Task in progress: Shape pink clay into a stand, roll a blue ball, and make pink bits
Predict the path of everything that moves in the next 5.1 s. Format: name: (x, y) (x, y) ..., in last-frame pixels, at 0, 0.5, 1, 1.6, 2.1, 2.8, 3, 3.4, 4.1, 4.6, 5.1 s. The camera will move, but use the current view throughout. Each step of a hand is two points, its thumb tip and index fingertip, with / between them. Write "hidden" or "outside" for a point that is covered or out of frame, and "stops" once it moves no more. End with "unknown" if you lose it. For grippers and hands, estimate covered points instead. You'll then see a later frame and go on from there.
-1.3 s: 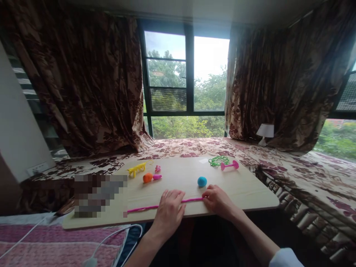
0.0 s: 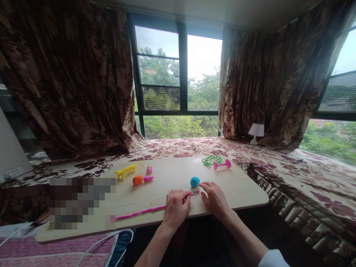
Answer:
pink clay rope: (155, 209) (151, 210) (145, 211) (140, 211) (137, 214) (136, 214) (134, 215) (136, 214) (136, 214) (133, 215) (132, 215)
left hand: (190, 196)/(194, 196) (185, 194)/(189, 194) (180, 190)/(182, 192) (172, 188)/(175, 188) (173, 187)/(176, 189) (172, 187)/(174, 187) (173, 188)/(174, 190) (172, 191)/(174, 195) (173, 190)/(175, 192) (168, 189)/(170, 188) (169, 190)/(171, 190)
right hand: (202, 193)/(197, 186) (190, 187)/(187, 191) (181, 194)/(177, 190) (180, 187)/(177, 186) (178, 189)/(174, 191) (182, 190)/(176, 188) (176, 192)/(171, 193) (176, 192)/(172, 194) (178, 192)/(173, 190) (174, 186)/(170, 186) (172, 194)/(167, 194)

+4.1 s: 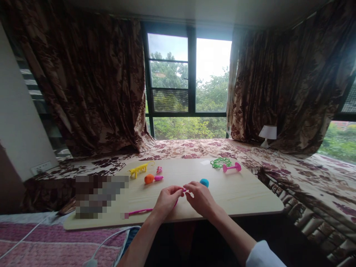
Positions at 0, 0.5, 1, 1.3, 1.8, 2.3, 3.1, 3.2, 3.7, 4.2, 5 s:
pink clay rope: (150, 211) (147, 211) (147, 212) (146, 212) (146, 211) (146, 210) (145, 211) (145, 211) (142, 212) (143, 211) (140, 212)
left hand: (184, 190)/(186, 192) (179, 189)/(181, 188) (180, 190)/(182, 190) (177, 189)/(179, 192) (178, 189)/(179, 190) (178, 193)/(179, 194) (176, 191)/(178, 191) (176, 190)/(178, 190) (173, 192)/(173, 190) stops
right hand: (189, 192)/(184, 191) (184, 186)/(181, 186) (184, 194)/(178, 194) (180, 189)/(177, 193) (181, 192)/(178, 191) (184, 186)/(182, 191) (179, 190)/(180, 194) (180, 186)/(181, 190) (180, 186)/(180, 187) (175, 188)/(176, 182) (174, 186)/(172, 189)

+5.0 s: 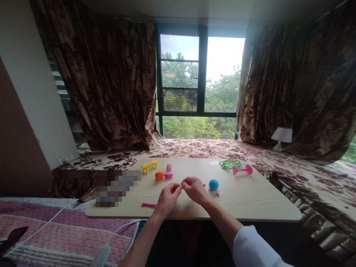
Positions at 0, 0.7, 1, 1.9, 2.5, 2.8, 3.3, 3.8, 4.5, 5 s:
pink clay rope: (153, 205) (152, 205) (150, 205) (150, 205) (151, 204) (147, 204) (148, 208) (147, 208) (175, 186) (178, 187)

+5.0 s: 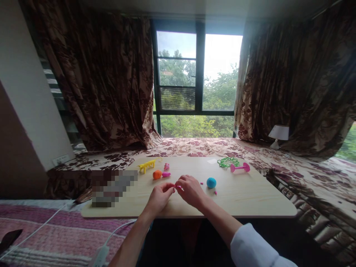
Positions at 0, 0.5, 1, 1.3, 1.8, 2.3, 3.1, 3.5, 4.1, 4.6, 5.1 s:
pink clay rope: (175, 186) (176, 185) (176, 186) (177, 185) (177, 187) (176, 185) (173, 169) (171, 171) (169, 174) (171, 172) (173, 168)
left hand: (176, 188)/(177, 187) (175, 187)/(177, 185) (178, 187)/(179, 187) (180, 187)/(181, 188) (178, 189)/(179, 188) (179, 189)/(181, 189) (174, 168)/(174, 170) (172, 168)/(175, 169) (172, 171)/(173, 172) (169, 170)/(173, 168) (172, 171)/(175, 169)
right hand: (177, 188)/(176, 188) (187, 182)/(185, 183) (186, 187)/(181, 184) (182, 186)/(180, 187) (187, 187)/(183, 187) (182, 187)/(180, 189) (180, 175)/(178, 173) (175, 171)/(172, 169) (176, 169)/(174, 169) (175, 175)/(172, 173) (176, 170)/(172, 167)

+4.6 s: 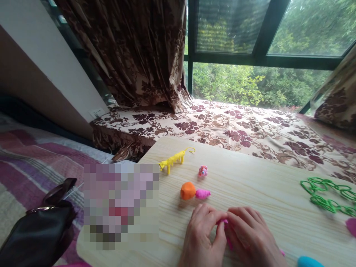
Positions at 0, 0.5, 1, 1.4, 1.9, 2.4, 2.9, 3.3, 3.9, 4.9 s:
pink clay rope: (225, 222) (232, 221) (234, 221) (236, 223) (239, 224) (232, 232) (235, 242) (239, 228) (237, 232) (241, 226)
left hand: (222, 223)/(231, 220) (230, 229)/(237, 227) (233, 228)/(239, 218) (235, 230)/(240, 223) (237, 234)/(244, 230) (238, 232)/(238, 226) (246, 247)/(250, 248) (237, 232)/(245, 229) (243, 238)/(247, 245) (240, 233)/(247, 230)
right hand: (232, 228)/(225, 221) (240, 231)/(231, 222) (252, 217)/(243, 209) (248, 235)/(236, 223) (256, 224)/(250, 219) (247, 239)/(240, 232) (255, 234)/(253, 237) (260, 222)/(252, 219) (253, 242)/(246, 242) (252, 239)/(242, 229)

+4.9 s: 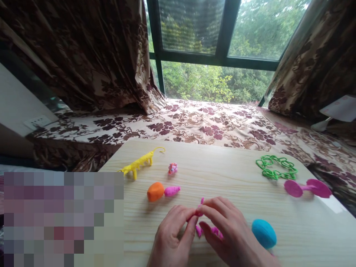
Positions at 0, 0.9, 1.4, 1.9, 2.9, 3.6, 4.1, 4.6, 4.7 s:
pink clay rope: (198, 214) (202, 223) hidden hidden hidden hidden hidden hidden hidden
small pink clay bit: (273, 258) (273, 258) (273, 258) (273, 258) outside hidden hidden hidden hidden
left hand: (196, 220)/(203, 215) (199, 227)/(204, 223) (188, 216)/(194, 210) (190, 233)/(195, 223) outside unknown
right hand: (207, 222)/(198, 216) (213, 214)/(208, 215) (230, 209)/(219, 206) (308, 261)/(295, 250) unknown

